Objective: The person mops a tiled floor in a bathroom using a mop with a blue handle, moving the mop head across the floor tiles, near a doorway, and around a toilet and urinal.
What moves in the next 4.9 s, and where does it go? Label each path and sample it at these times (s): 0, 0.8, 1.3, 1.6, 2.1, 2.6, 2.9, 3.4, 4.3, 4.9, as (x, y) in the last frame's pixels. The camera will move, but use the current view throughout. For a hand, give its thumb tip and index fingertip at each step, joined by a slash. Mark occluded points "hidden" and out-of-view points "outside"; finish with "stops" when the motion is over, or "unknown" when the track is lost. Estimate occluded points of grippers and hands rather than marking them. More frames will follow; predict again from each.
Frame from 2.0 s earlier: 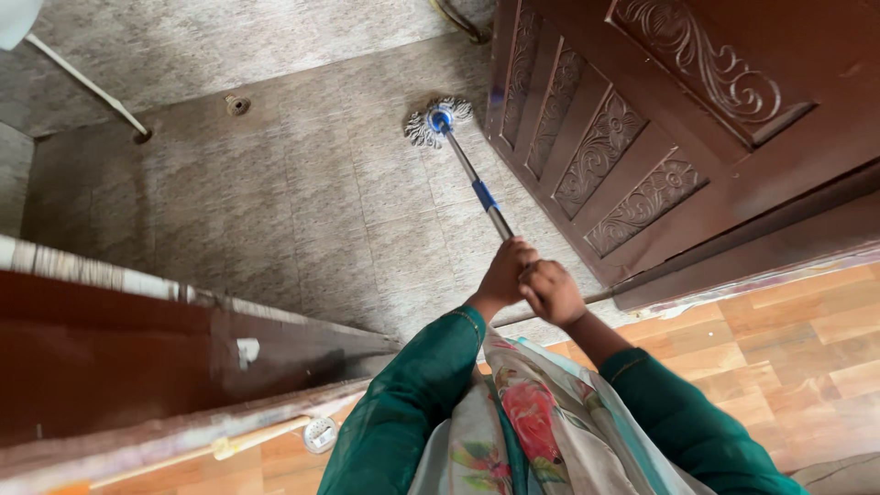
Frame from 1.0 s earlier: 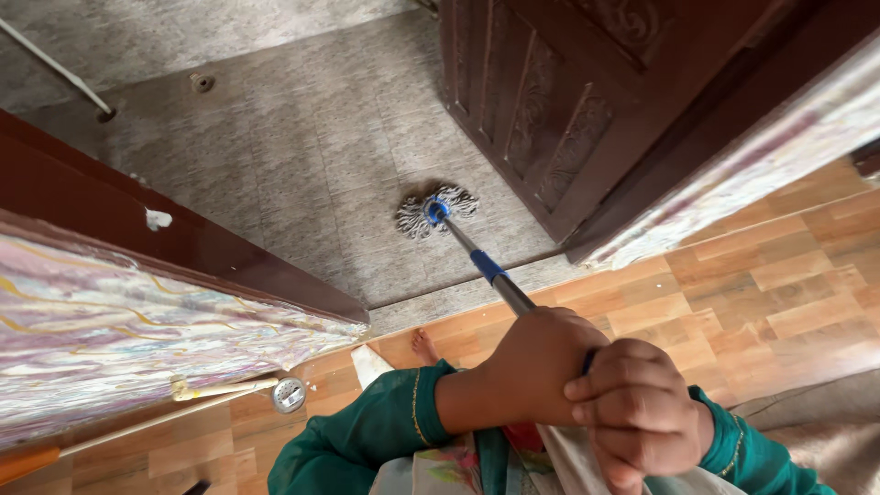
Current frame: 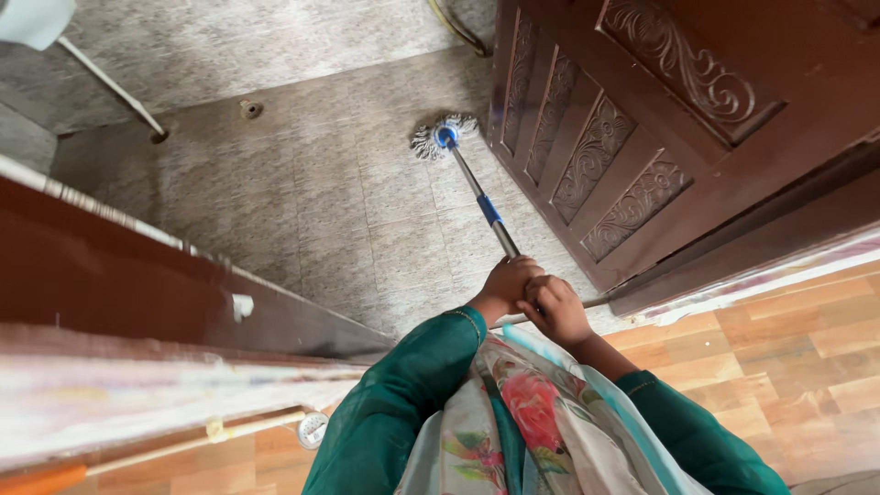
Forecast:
string mop with blue and steel handle: (488, 209) (597, 483) (493, 257) (455, 193) (482, 286) (557, 435) (488, 326) (411, 198) (502, 359) (402, 217)
left hand: (539, 290)/(537, 284) outside (583, 354)/(568, 340) (519, 271)/(515, 261) (546, 369)/(540, 358) outside (594, 419)/(570, 408) (472, 254)/(466, 252) (609, 448)/(594, 417) (470, 276)/(463, 260)
right hand: (520, 304)/(533, 297) outside (564, 371)/(571, 360) (488, 267)/(489, 242) (535, 407)/(525, 372) outside (577, 455)/(580, 452) (435, 267)/(438, 264) outside/(607, 493) (442, 303)/(436, 287)

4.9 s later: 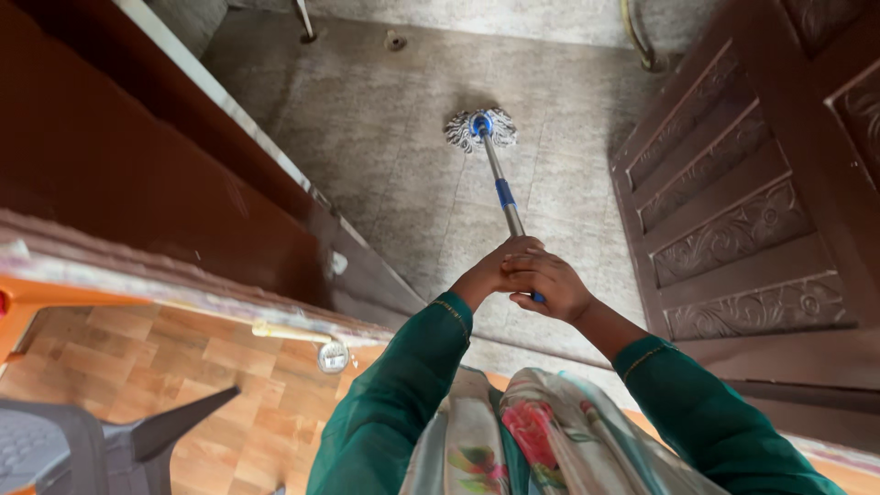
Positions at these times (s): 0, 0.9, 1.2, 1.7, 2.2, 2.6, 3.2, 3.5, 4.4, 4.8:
string mop with blue and steel handle: (503, 193) (552, 367) (553, 367) (499, 213) (525, 277) (631, 445) (485, 178) (456, 157) (450, 187) (419, 116)
left hand: (543, 277)/(542, 257) (607, 457)/(589, 429) (647, 481)/(617, 466) (544, 302)/(540, 280) (585, 356)/(581, 342) outside (567, 247)/(557, 244) (523, 220)/(518, 204) (580, 203)/(561, 219) (537, 114)/(527, 123)
right hand: (513, 298)/(514, 280) outside outside (520, 319)/(522, 291) (575, 392)/(566, 365) outside (557, 249)/(559, 245) (515, 225)/(507, 207) (576, 206)/(558, 195) (521, 114)/(508, 106)

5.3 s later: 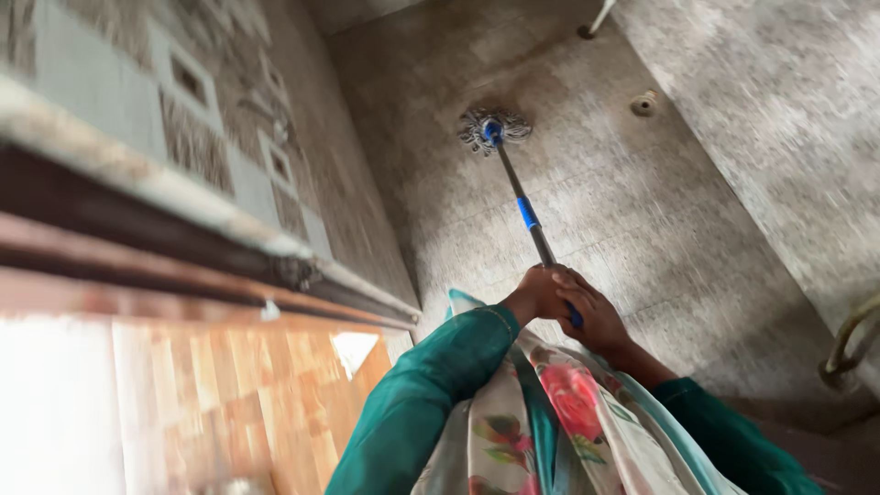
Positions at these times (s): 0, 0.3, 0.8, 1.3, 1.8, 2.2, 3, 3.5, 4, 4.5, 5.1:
string mop with blue and steel handle: (527, 213) (519, 237) (461, 248) (422, 176) (438, 180) (461, 225) (459, 128) (486, 172) (548, 257) (559, 183) (518, 133)
left hand: (576, 310)/(574, 296) (597, 322)/(582, 319) (555, 348)/(533, 344) (475, 244)/(471, 240) (485, 235)/(478, 217) (525, 308)/(525, 297) (500, 201)/(505, 184) (534, 243)/(537, 227) (616, 353)/(627, 338) (596, 289)/(606, 274) (568, 205)/(574, 192)
right hand: (562, 318)/(560, 292) (597, 327)/(590, 311) (536, 369)/(532, 355) (444, 249)/(437, 232) (476, 258)/(463, 230) (505, 324)/(492, 296) (469, 185)/(465, 169) (510, 239)/(503, 228) (600, 362)/(592, 352) (584, 263)/(579, 248) (557, 192)/(546, 180)

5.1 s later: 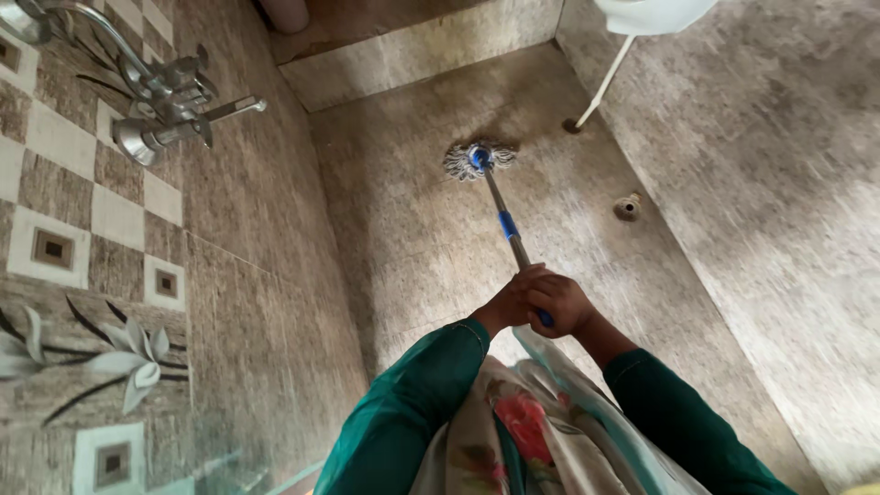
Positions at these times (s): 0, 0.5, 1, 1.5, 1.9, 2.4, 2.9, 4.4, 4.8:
string mop with blue and steel handle: (507, 226) (523, 301) (550, 357) (511, 260) (519, 229) (555, 360) (556, 405) (577, 342) (544, 344)
left hand: (550, 306)/(558, 294) (567, 387)/(567, 373) (591, 468)/(592, 453) (553, 342)/(559, 328) (546, 311)/(552, 303) (580, 472)/(592, 461) outside (618, 455)/(620, 430) (594, 446)/(597, 428)
right hand: (533, 314)/(523, 299) (548, 406)/(545, 391) outside/(579, 479) (530, 338)/(531, 331) (524, 310)/(524, 301) (562, 486)/(568, 481) outside outside/(604, 475) outside/(577, 478)

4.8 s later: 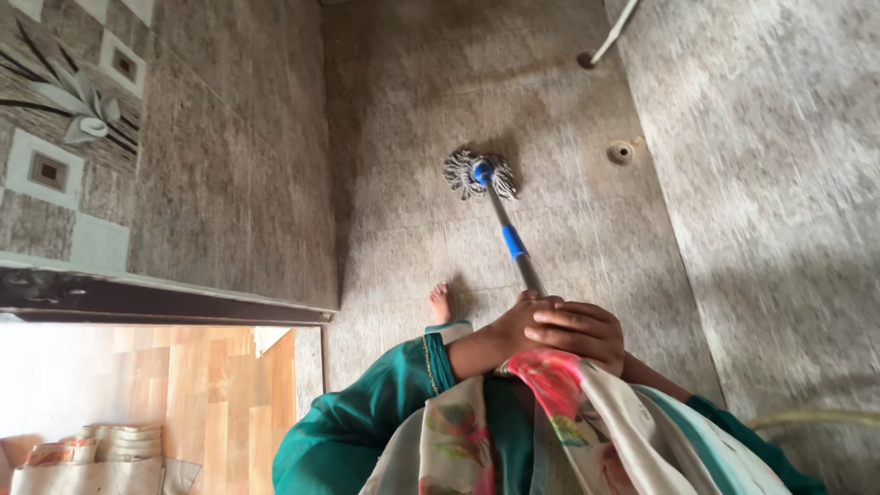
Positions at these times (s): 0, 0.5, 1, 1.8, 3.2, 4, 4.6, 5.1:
string mop with blue and steel handle: (513, 242) (556, 118) (503, 135) (445, 177) (397, 180) (432, 144) (409, 104) (439, 187)
left hand: (563, 346)/(567, 332) (608, 222)/(606, 208) (558, 225)/(555, 213) (538, 270)/(512, 275) (489, 253)/(473, 260) (494, 237)/(489, 235) (456, 198)/(456, 187) (490, 280)/(487, 255)
right hand: (547, 363)/(538, 343) (594, 197)/(597, 177) (546, 232)/(543, 195) (518, 282)/(517, 257) (462, 283)/(458, 249) (469, 247)/(466, 222) (436, 207)/(424, 167) (461, 304)/(465, 269)

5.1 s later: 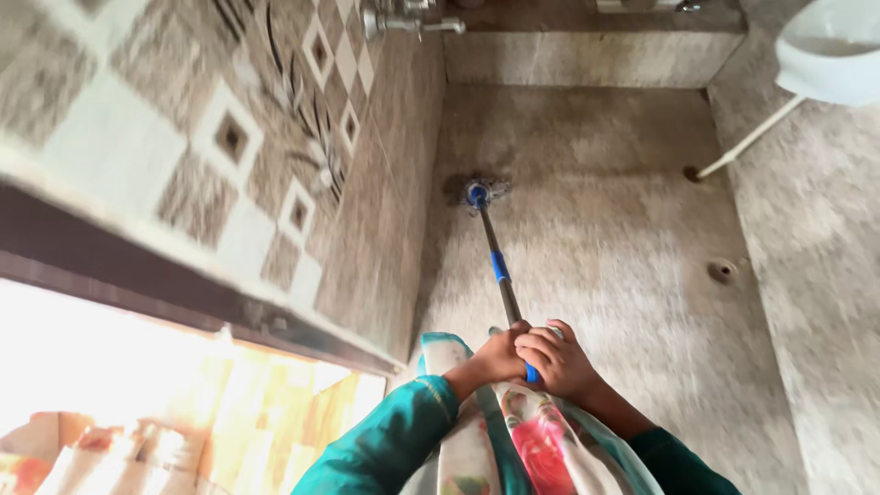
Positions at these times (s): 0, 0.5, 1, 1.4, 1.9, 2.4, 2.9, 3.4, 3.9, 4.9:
string mop with blue and steel handle: (499, 267) (518, 320) (535, 242) (550, 200) (530, 251) (540, 327) (547, 307) (566, 244) (558, 319) (568, 198)
left hand: (538, 362)/(534, 337) (556, 445)/(544, 428) (546, 359)/(519, 353) (567, 283)/(568, 265) (551, 342)/(551, 305) (560, 474)/(570, 464) (578, 452)/(585, 433) (539, 463)/(546, 423) outside/(523, 428) (594, 279)/(594, 240)
right hand: (511, 382)/(518, 347) (522, 453)/(537, 426) (519, 353)/(538, 326) (547, 285)/(557, 260) (542, 352)/(554, 330) (552, 473)/(560, 452) (562, 431)/(562, 423) (577, 332)/(578, 331) (617, 430)/(612, 444) (565, 271)/(565, 259)

